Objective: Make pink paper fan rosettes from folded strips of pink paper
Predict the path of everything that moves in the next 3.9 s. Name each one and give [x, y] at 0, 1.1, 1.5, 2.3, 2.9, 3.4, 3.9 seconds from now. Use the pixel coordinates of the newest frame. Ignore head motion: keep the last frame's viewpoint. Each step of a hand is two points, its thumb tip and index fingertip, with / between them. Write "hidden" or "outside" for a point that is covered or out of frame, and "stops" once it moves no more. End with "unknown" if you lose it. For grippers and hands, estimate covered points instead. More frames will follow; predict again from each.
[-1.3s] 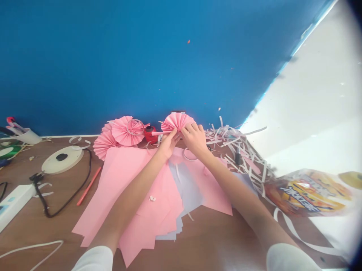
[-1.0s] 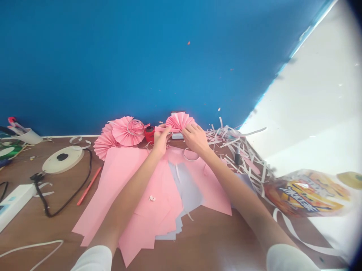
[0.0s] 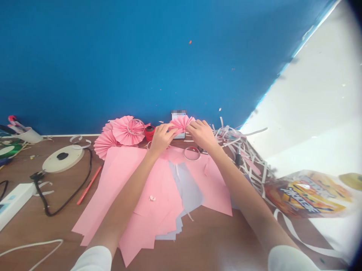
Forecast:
pink pleated paper fan rosette: [182, 124] [182, 128] [182, 128] [181, 128] [179, 130] [174, 127] [175, 127]
left hand: [177, 135]/[179, 132] [179, 139]/[179, 140] [178, 140]/[179, 141] [177, 140]/[177, 139] [179, 141]/[177, 142] [172, 137]/[173, 137] [176, 138]/[175, 136]
right hand: [192, 131]/[189, 132] [186, 136]/[185, 137] [186, 136]/[186, 138] [187, 137]/[186, 136] [182, 142]/[181, 141] [177, 146]/[171, 138] [180, 141]/[176, 131]

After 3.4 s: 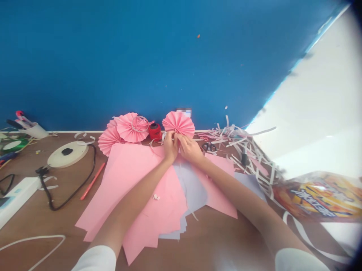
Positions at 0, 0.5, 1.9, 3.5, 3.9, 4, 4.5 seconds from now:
pink pleated paper fan rosette: [178, 124] [179, 124] [195, 138] [195, 135] [193, 135] [193, 135] [196, 135]
left hand: [177, 135]/[177, 134] [180, 136]/[179, 133] [193, 147]/[192, 143] [187, 133]/[186, 134] [189, 134]/[185, 131] [190, 135]/[187, 131] [194, 138]/[194, 139]
right hand: [182, 144]/[175, 135] [184, 139]/[181, 128] [200, 131]/[197, 131] [202, 121]/[202, 125] [201, 121]/[202, 124] [201, 121]/[202, 124] [203, 119]/[204, 123]

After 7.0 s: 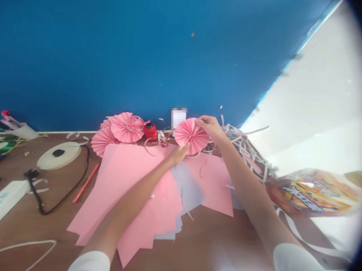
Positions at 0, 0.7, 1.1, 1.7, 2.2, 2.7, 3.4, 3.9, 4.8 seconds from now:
pink pleated paper fan rosette: [192, 135] [195, 137] [189, 133] [187, 132] [144, 124] [137, 127] [170, 124] [181, 127] [181, 128]
left hand: [189, 143]/[192, 139] [189, 143]/[191, 151] [178, 137]/[183, 143] unknown
right hand: [197, 121]/[197, 124] [198, 125]/[199, 127] [197, 117]/[201, 124] [202, 112]/[200, 120] [189, 146]/[187, 146] [191, 156]/[186, 157] [193, 140]/[190, 142] [200, 124]/[195, 123] [198, 121]/[196, 123]

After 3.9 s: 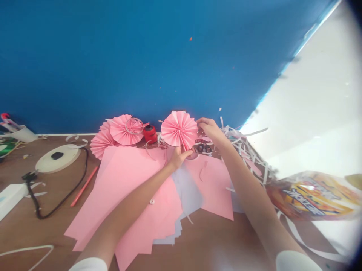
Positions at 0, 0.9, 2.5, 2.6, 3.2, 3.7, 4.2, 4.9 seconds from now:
pink pleated paper fan rosette: [180, 129] [180, 130] [185, 147] [180, 143] [178, 132] [179, 126] [180, 126] [173, 117]
left hand: [194, 150]/[194, 151] [194, 151]/[192, 151] [177, 144]/[176, 139] [179, 144]/[179, 141] [182, 144]/[184, 144] [186, 143]/[181, 143] [183, 139]/[180, 144] [175, 131]/[172, 134]
right hand: [199, 126]/[195, 125] [198, 124]/[195, 125] [193, 130]/[192, 129] [193, 133]/[191, 130] [188, 137]/[186, 136] [190, 132]/[189, 132] [190, 130]/[190, 130] [185, 174]/[181, 163]

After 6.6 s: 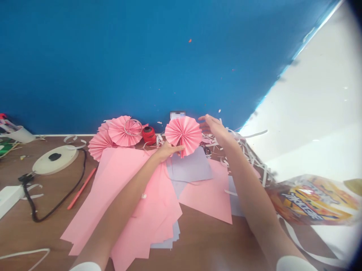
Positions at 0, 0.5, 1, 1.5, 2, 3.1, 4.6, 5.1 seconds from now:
pink pleated paper fan rosette: [183, 135] [189, 138] [194, 150] [186, 154] [185, 151] [181, 146] [182, 150] [178, 150]
left hand: [185, 149]/[181, 149] [181, 152]/[185, 151] [183, 143]/[181, 135] [190, 153]/[189, 147] [189, 152]/[190, 148] [183, 139]/[178, 145] [184, 146]/[185, 145] [183, 144]/[183, 142]
right hand: [203, 118]/[198, 121] [198, 136]/[195, 126] [197, 150]/[187, 141] [190, 144]/[185, 130] [188, 137]/[187, 131] [190, 131]/[192, 134] [197, 131]/[193, 126] [188, 138]/[187, 136]

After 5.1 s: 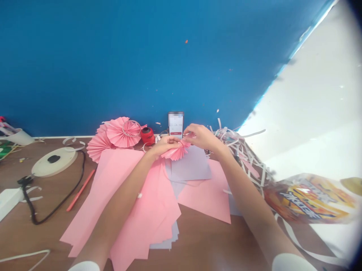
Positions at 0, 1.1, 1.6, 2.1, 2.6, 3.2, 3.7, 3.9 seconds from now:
pink pleated paper fan rosette: [176, 151] [181, 153] [181, 155] [181, 152] [179, 152] [180, 154] [184, 152] [182, 151]
right hand: [186, 139]/[185, 137] [188, 142]/[190, 147] [188, 141]/[189, 145] [189, 138]/[189, 142] [186, 140]/[187, 145] [188, 141]/[182, 147] [187, 132]/[184, 125] [185, 132]/[183, 128]

